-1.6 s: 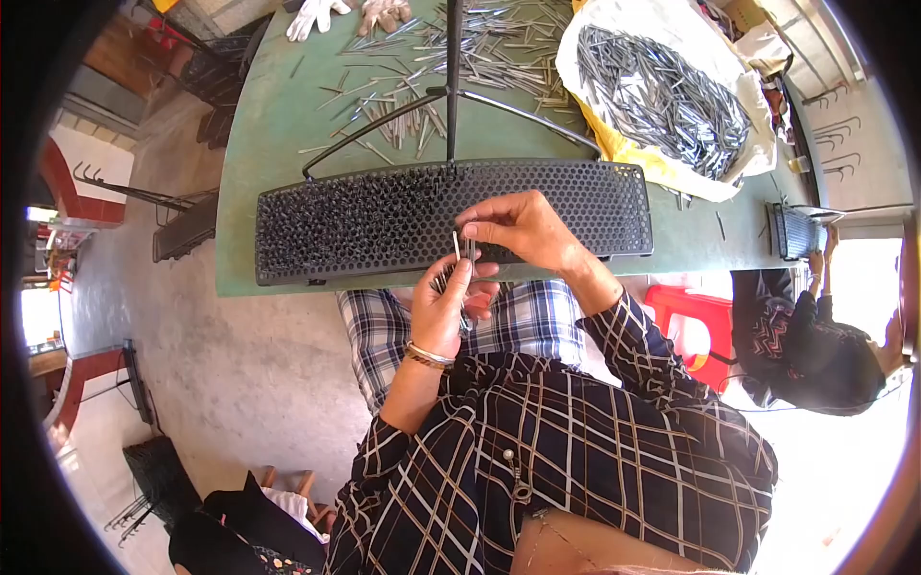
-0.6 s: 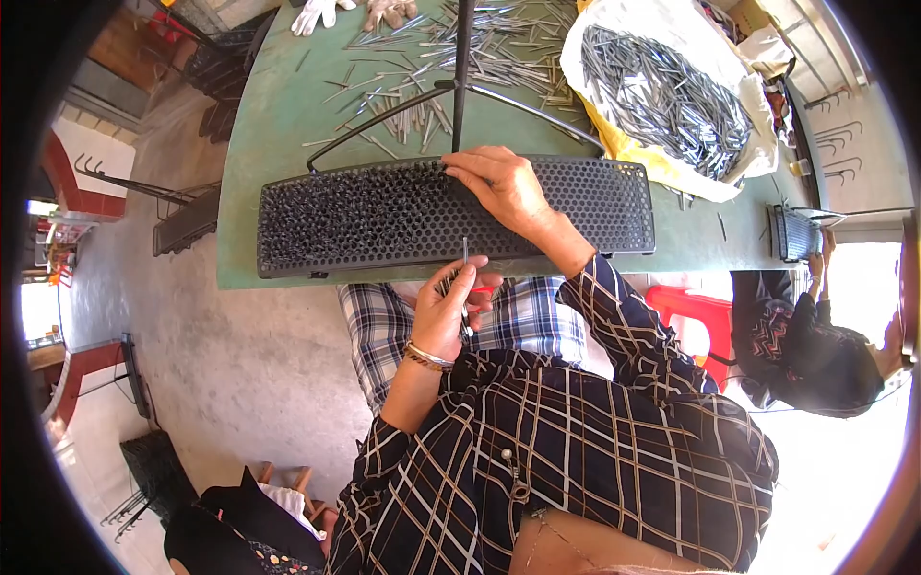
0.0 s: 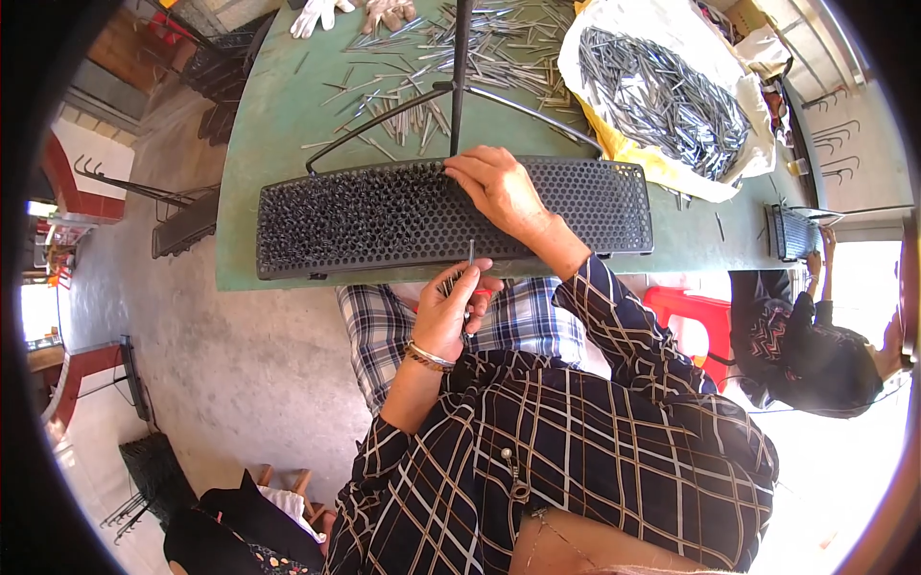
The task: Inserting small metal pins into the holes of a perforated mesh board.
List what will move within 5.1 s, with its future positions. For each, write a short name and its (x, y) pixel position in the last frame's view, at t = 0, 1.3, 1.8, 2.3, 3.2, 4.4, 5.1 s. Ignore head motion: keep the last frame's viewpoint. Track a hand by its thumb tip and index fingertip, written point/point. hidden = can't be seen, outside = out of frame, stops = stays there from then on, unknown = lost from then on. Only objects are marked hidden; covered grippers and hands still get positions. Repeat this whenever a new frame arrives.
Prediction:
bundle of metal pins: (459, 295) (459, 294) (448, 286) (460, 303) (456, 310) (451, 309) (445, 307)
left hand: (474, 267)/(488, 264) (472, 271)/(488, 266) (464, 268)/(481, 263) (471, 283)/(481, 267) (464, 285)/(482, 267) (460, 299)/(472, 269) (455, 288)/(469, 272)
right hand: (455, 177)/(451, 165) (461, 180)/(455, 166) (458, 195)/(455, 178) (446, 180)/(444, 167) (437, 196)/(436, 184) (432, 196)/(434, 180) (431, 212)/(435, 198)

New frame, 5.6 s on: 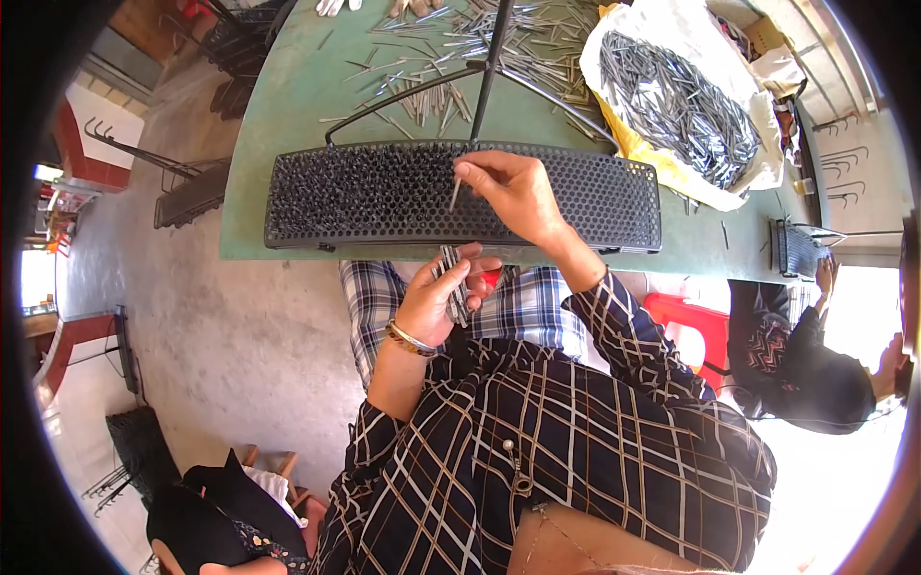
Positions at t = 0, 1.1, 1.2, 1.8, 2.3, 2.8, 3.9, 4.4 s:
bundle of metal pins: (453, 283) (464, 276) (472, 274) (486, 264) (488, 243) (484, 253) (488, 257) (491, 266)
metal pin: hidden hidden hidden (507, 216) (515, 220) (515, 159) hidden hidden
left hand: (463, 262)/(478, 249) (459, 241)/(469, 221) (464, 241)/(478, 226) (499, 228)/(509, 218) (504, 228)/(509, 227) (498, 227)/(506, 225) (500, 245)/(509, 244) (503, 252)/(513, 251)
right hand: (460, 177)/(459, 170) (497, 276)/(486, 258) (504, 255)/(499, 240) (512, 191)/(506, 190) (523, 202)/(517, 197) (536, 152)/(529, 148) (513, 142)/(512, 136) (506, 151)/(505, 142)

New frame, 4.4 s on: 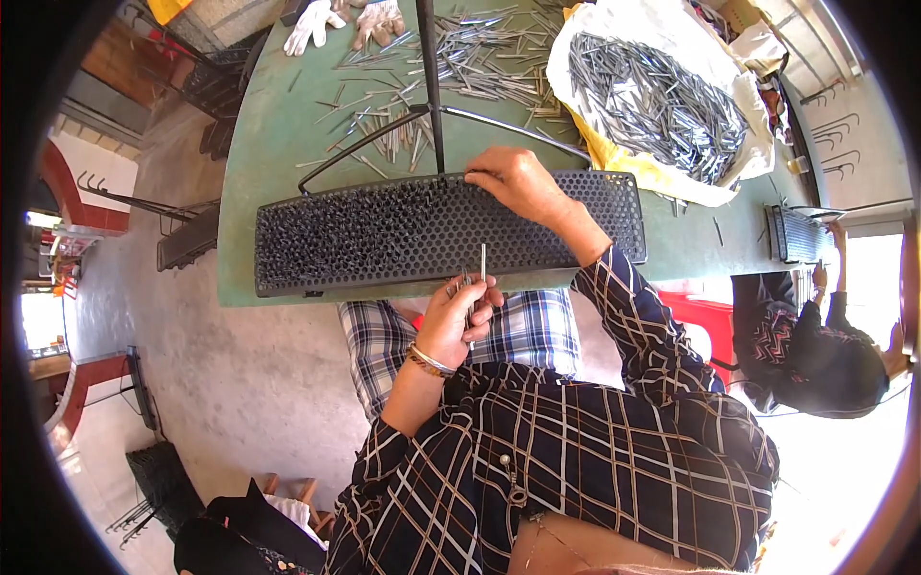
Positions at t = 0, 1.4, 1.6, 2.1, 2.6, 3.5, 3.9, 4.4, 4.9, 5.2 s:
left hand: (480, 284)/(490, 282) (473, 290)/(486, 264) (474, 286)/(485, 261) unknown
right hand: (473, 181)/(471, 171) (445, 193)/(439, 182) (445, 190)/(439, 178) (447, 195)/(442, 181) (461, 264)/(462, 257) (473, 161)/(476, 156) (475, 170)/(481, 161) (465, 184)/(469, 175) stops

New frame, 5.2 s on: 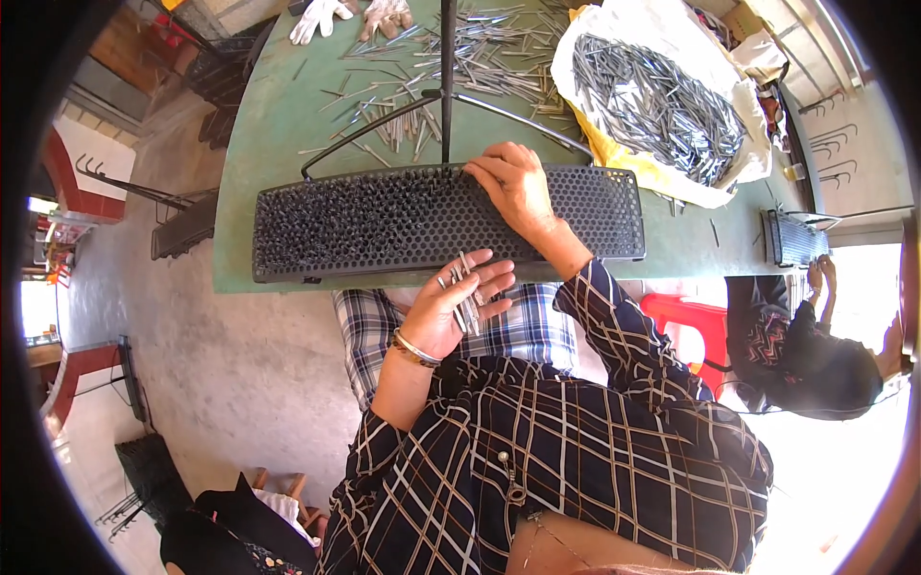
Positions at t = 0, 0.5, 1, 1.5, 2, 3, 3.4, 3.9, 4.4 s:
bundle of metal pins: (465, 298) (460, 302) (474, 312) (466, 352) (447, 294) (467, 294) (457, 277) (454, 271) (447, 270)
metal pin: hidden hidden hidden hidden hidden hidden (461, 254) (459, 249) (465, 199)
left hand: (474, 273)/(490, 254) (474, 274)/(488, 254) (481, 286)/(494, 268) (480, 372)/(491, 351) (457, 297)/(468, 274) (466, 281)/(484, 274) (465, 273)/(481, 265) (464, 267)/(482, 264) (461, 265)/(476, 258)
right hand: (474, 174)/(476, 165) (461, 258)/(463, 254) (465, 167)/(466, 153) (459, 182)/(453, 168) (450, 244)/(452, 238) (472, 178)/(473, 163) (474, 176)/(476, 169) (461, 223)/(464, 214) (471, 183)/(474, 182)

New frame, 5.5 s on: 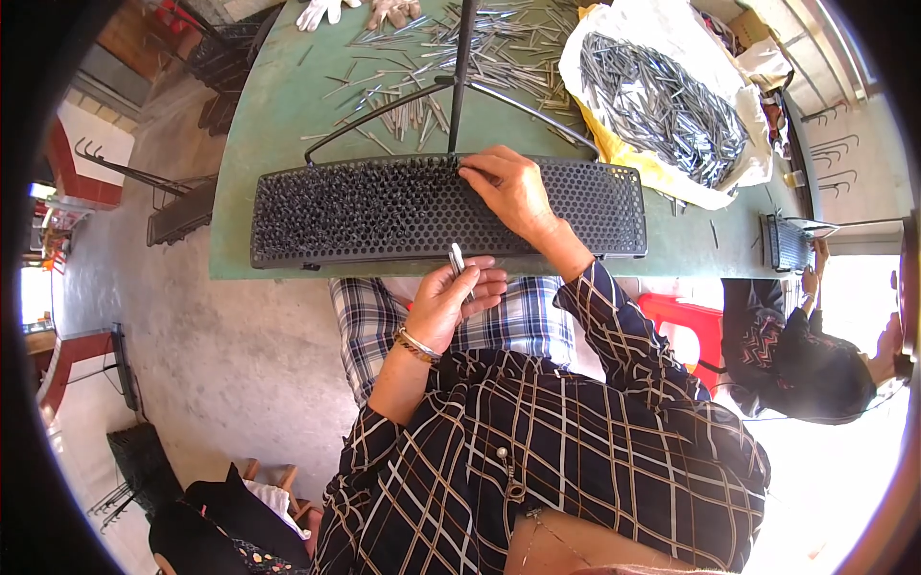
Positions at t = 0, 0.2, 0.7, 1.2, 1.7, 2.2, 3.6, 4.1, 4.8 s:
bundle of metal pins: (459, 266) (461, 265) (459, 259) (441, 248) (435, 246) (453, 252) hidden hidden hidden
metal pin: hidden hidden (466, 246) (465, 245) (465, 242) (454, 174) hidden hidden hidden
left hand: (474, 266)/(489, 262) (476, 268)/(493, 263) (472, 259)/(495, 256) (458, 248)/(470, 248) (450, 246)/(460, 245) (464, 261)/(478, 255) (463, 272)/(478, 257) (445, 278)/(451, 261) (457, 282)/(461, 265)
right hand: (467, 174)/(468, 164) (467, 177)/(466, 165) (459, 238)/(455, 233) (455, 225)/(453, 217) (458, 224)/(456, 217) (458, 168)/(461, 157) (453, 250)/(452, 240) (448, 177)/(451, 167) (438, 187)/(441, 180)

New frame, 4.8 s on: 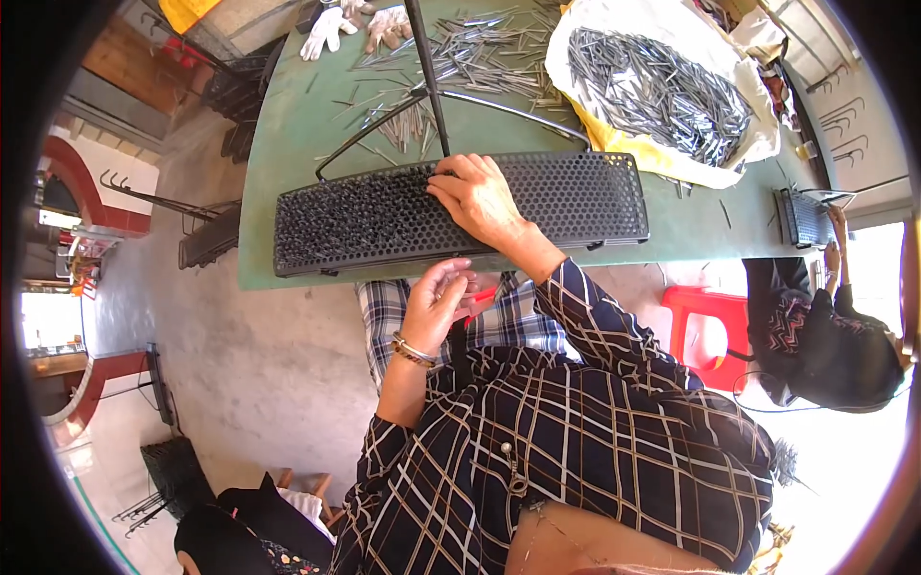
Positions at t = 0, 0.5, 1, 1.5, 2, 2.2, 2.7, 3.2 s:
handful of metal pins: hidden hidden hidden hidden hidden hidden (575, 54) (595, 70)
left hand: (463, 279)/(467, 263) (451, 278)/(456, 262) (563, 137)/(565, 124) (664, 123)/(648, 96) (691, 157)/(662, 106) (679, 133)/(644, 89) (597, 63)/(557, 61) (612, 83)/(590, 73)
right hand: (437, 192)/(440, 185) (523, 178)/(521, 166) (612, 191)/(627, 173) (601, 196)/(618, 178) (597, 201)/(614, 182) stops

